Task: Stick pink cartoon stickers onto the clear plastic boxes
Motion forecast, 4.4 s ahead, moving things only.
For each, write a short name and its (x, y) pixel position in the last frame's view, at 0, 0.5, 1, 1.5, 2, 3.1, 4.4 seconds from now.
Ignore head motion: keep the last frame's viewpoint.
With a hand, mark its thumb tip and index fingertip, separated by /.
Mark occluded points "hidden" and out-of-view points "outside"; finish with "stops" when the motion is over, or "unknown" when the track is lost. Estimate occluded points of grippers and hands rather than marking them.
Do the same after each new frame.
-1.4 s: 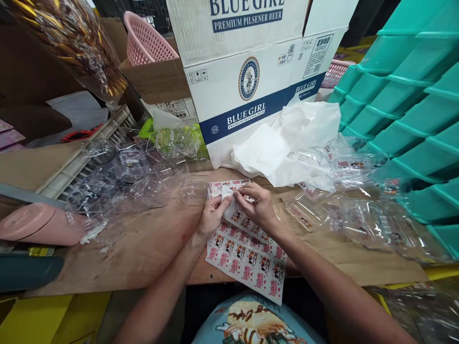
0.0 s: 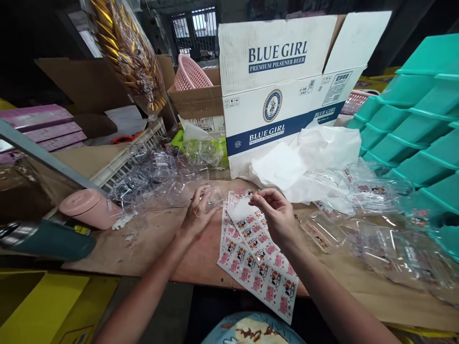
clear plastic box: hidden (216, 194) (226, 192) (254, 208) (252, 210) (252, 210) (282, 213)
clear plastic box: (210, 199) (194, 201) (201, 205) (209, 210) stops
pink cartoon sticker: (246, 195) (224, 191) (267, 198) (259, 210) (256, 213) (255, 212) (282, 219)
left hand: (217, 205)/(216, 190) (205, 199)/(203, 193) (241, 178)/(239, 187) (257, 217)/(253, 210) (257, 220)/(256, 210) (255, 219)/(252, 211) (274, 222)/(275, 217)
right hand: (250, 196)/(254, 196) (233, 187)/(237, 191) (277, 204)/(275, 201) (281, 229)/(272, 220) (277, 229)/(268, 220) (275, 228)/(268, 219) (297, 217)/(306, 188)

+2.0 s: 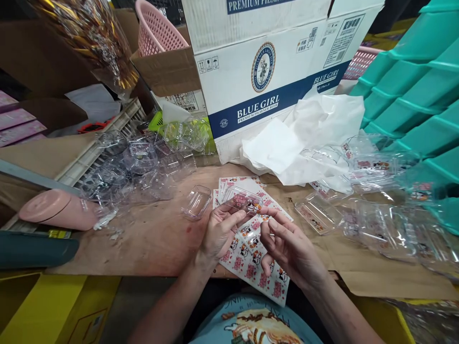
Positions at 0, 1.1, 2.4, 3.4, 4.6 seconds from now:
clear plastic box: (242, 202) (242, 201) (276, 204) hidden hidden
pink cartoon sticker: (247, 204) (246, 203) (275, 210) hidden hidden
left hand: (247, 212)/(246, 201) (246, 211)/(243, 202) (267, 214)/(268, 206) (245, 201)/(246, 197) (241, 209)/(238, 189)
right hand: (270, 222)/(260, 211) (267, 220)/(260, 210) (293, 207)/(304, 173) (268, 191)/(262, 185) (276, 196)/(274, 197)

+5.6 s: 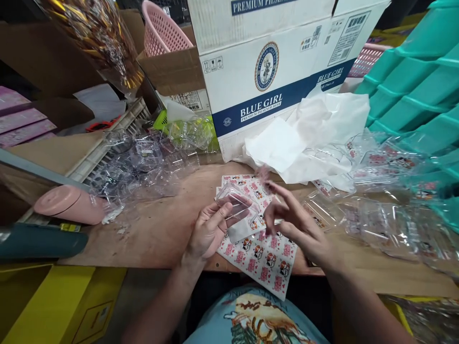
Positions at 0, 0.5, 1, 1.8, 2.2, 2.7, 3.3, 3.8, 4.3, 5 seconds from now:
clear plastic box: (235, 205) (241, 209) (242, 209) (236, 203) (421, 155) hidden hidden hidden hidden hidden
partly used sticker sheet: (251, 207) (251, 207) (251, 207) (251, 207) (254, 208) (248, 196) (239, 204) (225, 208) (213, 203) (213, 203)
pink cartoon sticker: (263, 176) (246, 212) (248, 213) (242, 203) hidden hidden hidden hidden hidden hidden
pink cartoon sticker: hidden hidden hidden hidden hidden hidden hidden (257, 172) (248, 184) (243, 151)
left hand: (233, 205)/(239, 200) (247, 217)/(248, 206) (246, 219)/(247, 206) (238, 206)/(239, 203) (249, 208)/(243, 188) (242, 197)/(239, 188) (235, 187)/(240, 187) (232, 190)/(234, 191) (241, 189)/(249, 182) (174, 186)/(162, 167)
right hand: (271, 227)/(266, 184) (282, 242)/(257, 215) (274, 235)/(254, 212) (246, 238)/(251, 206) (387, 161)/(447, 128) (257, 181)/(262, 156) (233, 188)/(232, 188) (263, 168)/(262, 170) (248, 196)/(243, 195) (251, 194)/(261, 154)

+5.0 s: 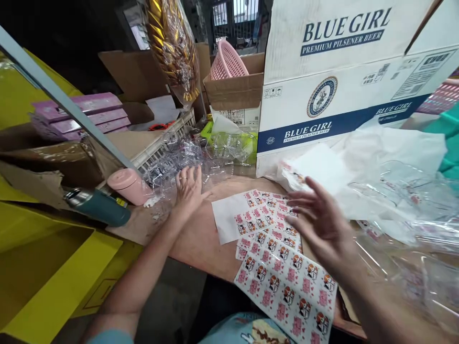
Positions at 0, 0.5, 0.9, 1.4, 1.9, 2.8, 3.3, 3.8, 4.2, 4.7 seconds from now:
clear plastic box: hidden (206, 190) (212, 185) (250, 220) (269, 219) (270, 228) (273, 225) (273, 227) stops
pink cartoon sticker: (294, 174) (217, 164) (252, 154) (281, 169) (312, 182) (275, 228) stops
left hand: (211, 189)/(206, 171) (204, 200)/(218, 187) (194, 196)/(200, 177) (247, 214)/(252, 220) (278, 240)/(284, 220) (276, 236)/(278, 225) (276, 235)/(276, 226) (273, 235)/(274, 227) (269, 227)/(270, 226) (274, 228)/(272, 228)
right hand: (296, 217)/(313, 181) (211, 202)/(220, 168) (221, 189)/(251, 163) (256, 213)/(289, 179) (273, 215)/(309, 187) (339, 264)/(292, 234) (334, 261)/(292, 234) (329, 262)/(292, 235) (324, 265)/(291, 234) (277, 271)/(290, 234)

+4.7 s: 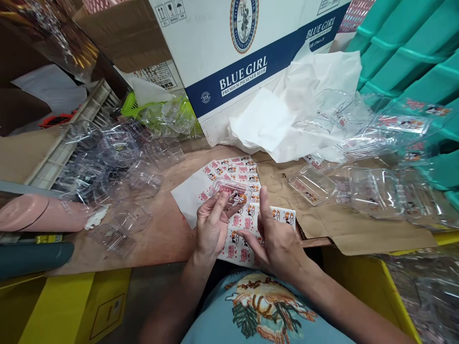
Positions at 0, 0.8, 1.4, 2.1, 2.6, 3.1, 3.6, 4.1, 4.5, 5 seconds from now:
partly used sticker sheet: (202, 189) (202, 189) (201, 186) (220, 203) (225, 206) (233, 208) (242, 203) (236, 192) stops
full pink sticker sheet: (254, 235) (257, 234) (248, 196) (259, 184) stops
pink cartoon sticker: hidden hidden hidden hidden hidden hidden (247, 165) (239, 180) (233, 183) (257, 169)
left hand: (229, 195)/(228, 195) (245, 206)/(241, 195) (198, 190)/(186, 179) (204, 192)/(210, 184) (230, 194)/(232, 200) (246, 192)/(250, 188) (244, 191)/(246, 184) (226, 165)/(261, 187) (218, 176)/(251, 190) (215, 202)/(214, 180)
right hand: (242, 233)/(247, 193) (355, 113)/(380, 78) (262, 170)/(259, 175) (230, 185)/(228, 175) (225, 184)/(228, 190) (241, 176)/(242, 181) (258, 157)/(258, 166) (248, 182)/(240, 183) (242, 186)/(234, 186) (269, 171)/(266, 170)

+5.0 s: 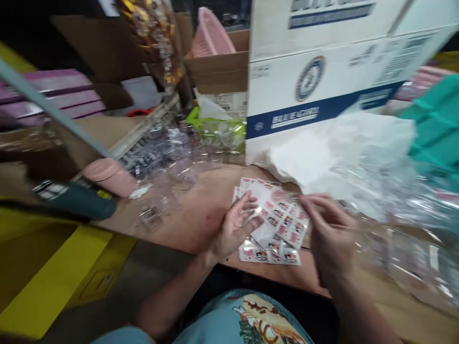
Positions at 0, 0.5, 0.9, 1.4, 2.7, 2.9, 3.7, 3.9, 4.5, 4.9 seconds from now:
clear plastic box: (151, 217) (150, 215) (229, 204) (253, 207) stops
clear plastic box: (166, 202) (164, 202) (203, 201) stops
pink cartoon sticker: (293, 197) (261, 186) (249, 181) (260, 178) (256, 208) stops
left hand: (249, 212)/(249, 194) (170, 223)/(142, 199) (235, 233)/(209, 192) (237, 201)/(249, 207) (240, 199)/(252, 199) (239, 199)/(251, 200) (242, 198)/(253, 198) stops
right hand: (304, 202)/(301, 200) (246, 228)/(262, 191) (230, 222)/(255, 182) (254, 227)/(263, 178) (287, 250)/(267, 218) (285, 247)/(268, 217) (283, 244)/(267, 215) (282, 244)/(266, 216) (282, 241)/(267, 215) (279, 239)/(266, 216)

